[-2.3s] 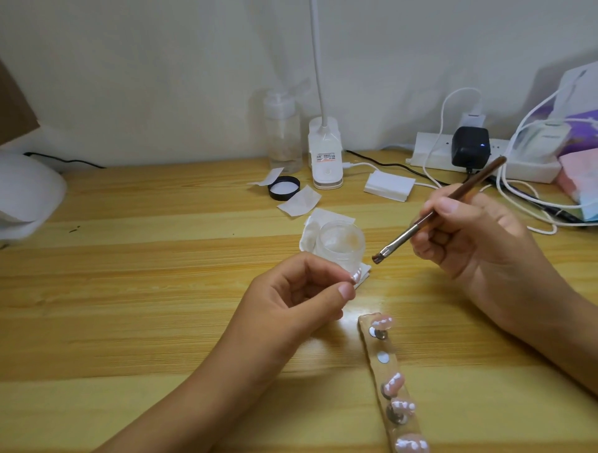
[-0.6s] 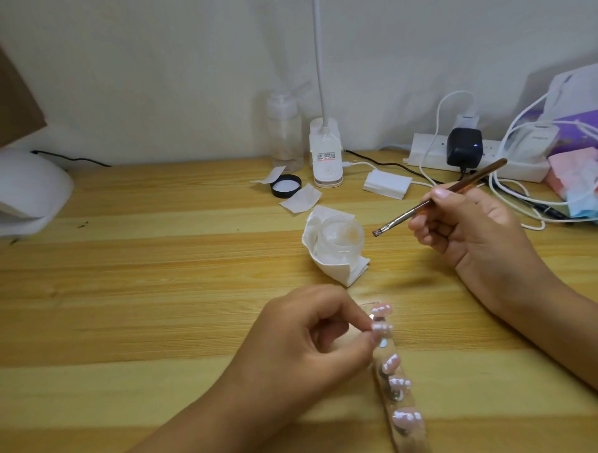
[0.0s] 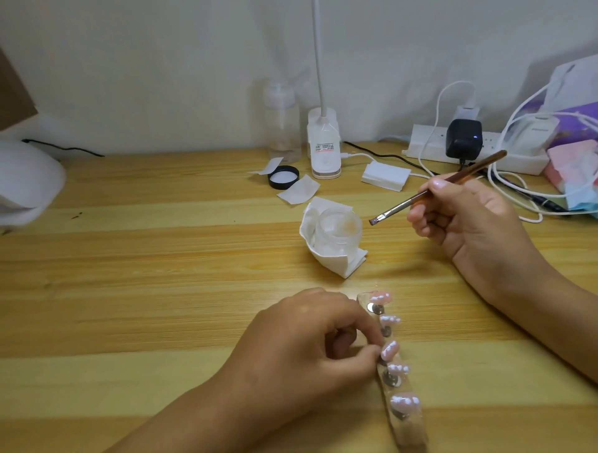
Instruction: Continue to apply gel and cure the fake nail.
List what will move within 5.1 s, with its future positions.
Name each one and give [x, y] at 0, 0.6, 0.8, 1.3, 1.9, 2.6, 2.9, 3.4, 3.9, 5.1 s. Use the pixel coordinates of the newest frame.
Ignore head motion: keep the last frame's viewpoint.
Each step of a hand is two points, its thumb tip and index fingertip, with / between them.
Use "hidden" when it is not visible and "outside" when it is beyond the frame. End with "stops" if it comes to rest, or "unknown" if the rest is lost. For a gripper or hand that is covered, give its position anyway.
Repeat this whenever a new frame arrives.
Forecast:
brown-handled nail brush: [438, 188] [456, 181] [475, 180] [433, 209] [430, 224] [450, 214] [468, 205] [460, 197] [466, 186] [424, 212]
clear gel jar wrapped in tissue: [336, 233] [336, 233] [336, 233] [341, 229] [348, 239] [338, 232] [335, 231] [331, 227] stops
pink dotted fake nail on metal stand: [389, 352] [315, 252] [289, 228] [299, 223] [308, 225] [299, 219] [297, 216] [299, 215] [284, 216] [357, 266]
left hand: [388, 355]/[382, 342] [335, 276]/[325, 275] [315, 239]/[305, 235] [310, 227]/[317, 227] [317, 236]/[331, 225] [310, 229]/[318, 226] [311, 227]/[319, 226] [313, 230]/[317, 223] [303, 230]/[296, 225] [353, 282]/[359, 277]
right hand: [432, 180]/[422, 188] [438, 186]/[427, 181] [445, 190]/[432, 179] [411, 214]/[394, 205] [413, 226]/[382, 230] [431, 212]/[407, 220] [451, 201]/[427, 216] [454, 201]/[430, 192] [463, 183]/[439, 183] [425, 202]/[421, 211]

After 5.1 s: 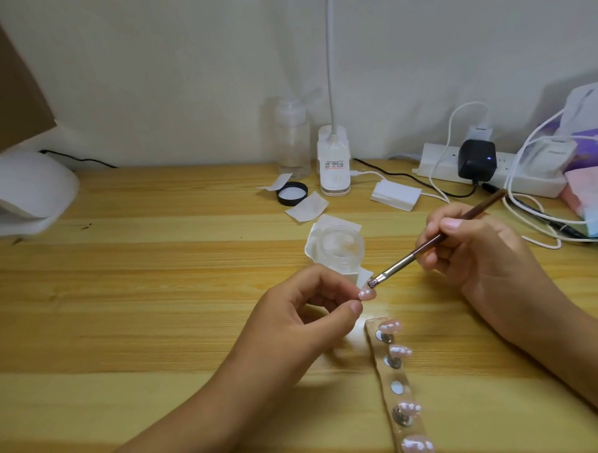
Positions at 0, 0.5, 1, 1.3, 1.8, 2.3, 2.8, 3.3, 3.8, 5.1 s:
brown-handled nail brush: [437, 238] [438, 246] [439, 240] [440, 238] [444, 234] [450, 219] [442, 240] [442, 234] [443, 218] [437, 229]
pink dotted fake nail on metal stand: [366, 294] [362, 290] [356, 287] [358, 288] [359, 288] [355, 287] [363, 291] [362, 289] [362, 285] [366, 297]
right hand: [438, 227]/[434, 237] [436, 230]/[433, 245] [440, 233]/[431, 242] [439, 230]/[434, 240] [443, 226]/[437, 238] [447, 215]/[433, 217] [439, 229]/[434, 243] [438, 224]/[429, 236] [439, 213]/[431, 215] [432, 220]/[424, 224]

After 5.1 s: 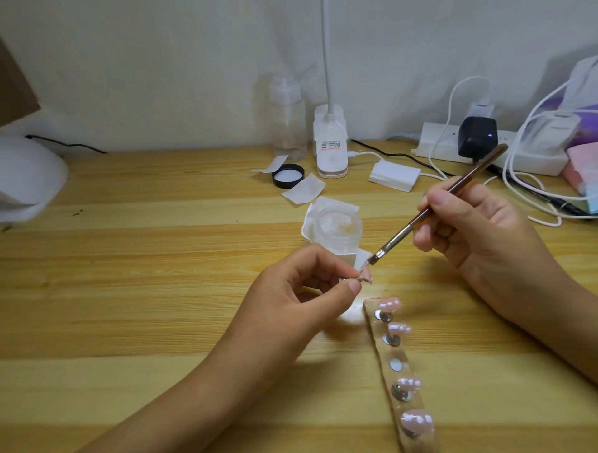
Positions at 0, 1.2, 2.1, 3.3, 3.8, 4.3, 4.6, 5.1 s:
brown-handled nail brush: [437, 205] [440, 212] [445, 206] [452, 195] [483, 185] [482, 185] [468, 189] [423, 224]
pink dotted fake nail on metal stand: [364, 276] [359, 266] [356, 262] [407, 354] stops
pink dotted fake nail on metal stand: [406, 387] [406, 387] [406, 387] [406, 387] [343, 297] [282, 211] [288, 216] [309, 210]
left hand: [361, 287]/[363, 287] [358, 280]/[370, 272] [356, 281]/[368, 259] [398, 363]/[387, 358] unknown
right hand: [432, 196]/[424, 201] [435, 215]/[428, 215] [434, 212]/[425, 210] [448, 193]/[435, 191] [463, 196]/[442, 188] [484, 189]/[444, 180] [446, 200]/[439, 184] [407, 229]/[383, 215]

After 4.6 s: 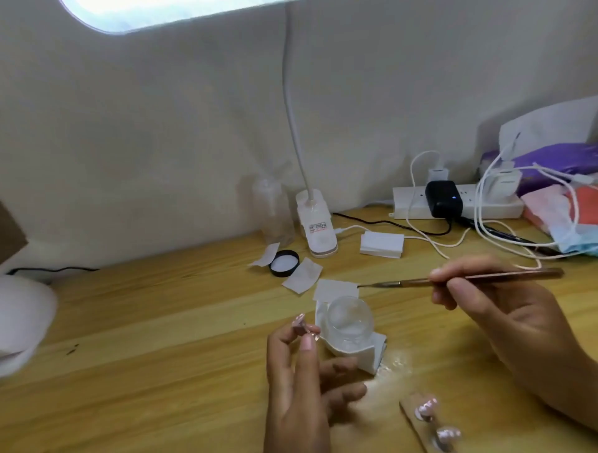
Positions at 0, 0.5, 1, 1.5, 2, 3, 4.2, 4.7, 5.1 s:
brown-handled nail brush: [462, 279] [432, 317] [444, 326] [471, 295] [455, 279] [447, 296] [443, 288] [445, 297] [452, 293]
clear gel jar wrapped in tissue: [348, 325] [358, 324] [374, 335] [357, 327] stops
pink dotted fake nail on metal stand: [302, 324] [326, 326] [339, 330] [328, 322] [312, 327] [378, 355] [377, 356] [380, 355] [388, 357]
left hand: [297, 327]/[312, 318] [339, 346]/[353, 329] [345, 344]/[362, 326] [331, 342]/[348, 335] [320, 334]/[329, 338] [393, 381]/[387, 366] [394, 392]/[387, 366] [387, 380]/[391, 367] [396, 386]/[394, 371]
right hand: [445, 289]/[435, 278] [418, 323]/[393, 312] [425, 324]/[400, 317] [470, 295]/[444, 305] [454, 279]/[440, 273] [455, 289]/[442, 294] [448, 278]/[442, 286] [444, 282]/[440, 297] [457, 278]/[450, 291]

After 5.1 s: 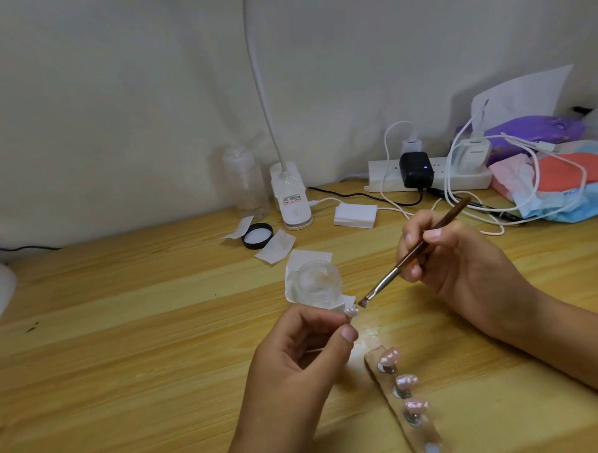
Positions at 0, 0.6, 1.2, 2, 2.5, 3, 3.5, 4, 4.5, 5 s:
pink dotted fake nail on metal stand: [350, 312] [350, 316] [356, 325] [356, 320] [361, 322] [360, 320] [359, 326] [360, 326] [360, 321] [354, 315]
left hand: [357, 339]/[356, 325] [359, 346]/[352, 329] [363, 350]/[355, 335] [362, 347]/[356, 330] [370, 350]/[363, 329] [370, 349]/[363, 331] [368, 351]/[364, 334] [366, 352]/[362, 334] [363, 343]/[362, 334] [361, 339]/[359, 334]
right hand: [421, 237]/[413, 248] [412, 250]/[402, 258] [424, 244]/[414, 254] [415, 250]/[407, 257] [410, 224]/[401, 249] [408, 226]/[403, 246] [403, 233]/[398, 255] [403, 228]/[399, 253] [399, 225]/[397, 247] [425, 243]/[410, 251]

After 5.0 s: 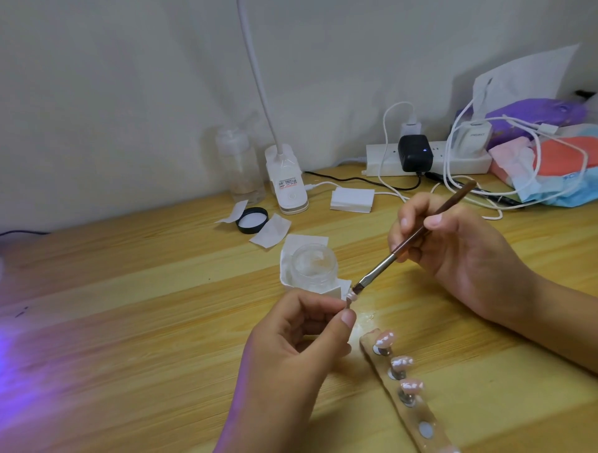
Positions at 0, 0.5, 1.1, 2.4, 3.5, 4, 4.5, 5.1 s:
brown-handled nail brush: [414, 236] [408, 241] [422, 228] [421, 217] [423, 207] [435, 198] [408, 252] [404, 265]
clear gel jar wrapped in tissue: [312, 266] [312, 266] [312, 266] [312, 266] [312, 266] [312, 266] [316, 269] [327, 278]
pink dotted fake nail on metal stand: [350, 297] [347, 300] [349, 301] [440, 428] hidden hidden hidden hidden
large pink dotted fake nail on metal stand: [450, 450] [450, 450] [450, 450] [450, 450] hidden [264, 275] [286, 274] [299, 274]
left hand: [357, 321]/[355, 316] [355, 322]/[353, 317] [362, 321]/[354, 307] [441, 437]/[425, 434] unknown
right hand: [424, 225]/[408, 233] [413, 230]/[404, 241] [423, 220]/[413, 227] [426, 206]/[412, 214] [426, 190]/[409, 202] [428, 197]/[407, 198] [393, 253]/[368, 252] [385, 265]/[362, 266]

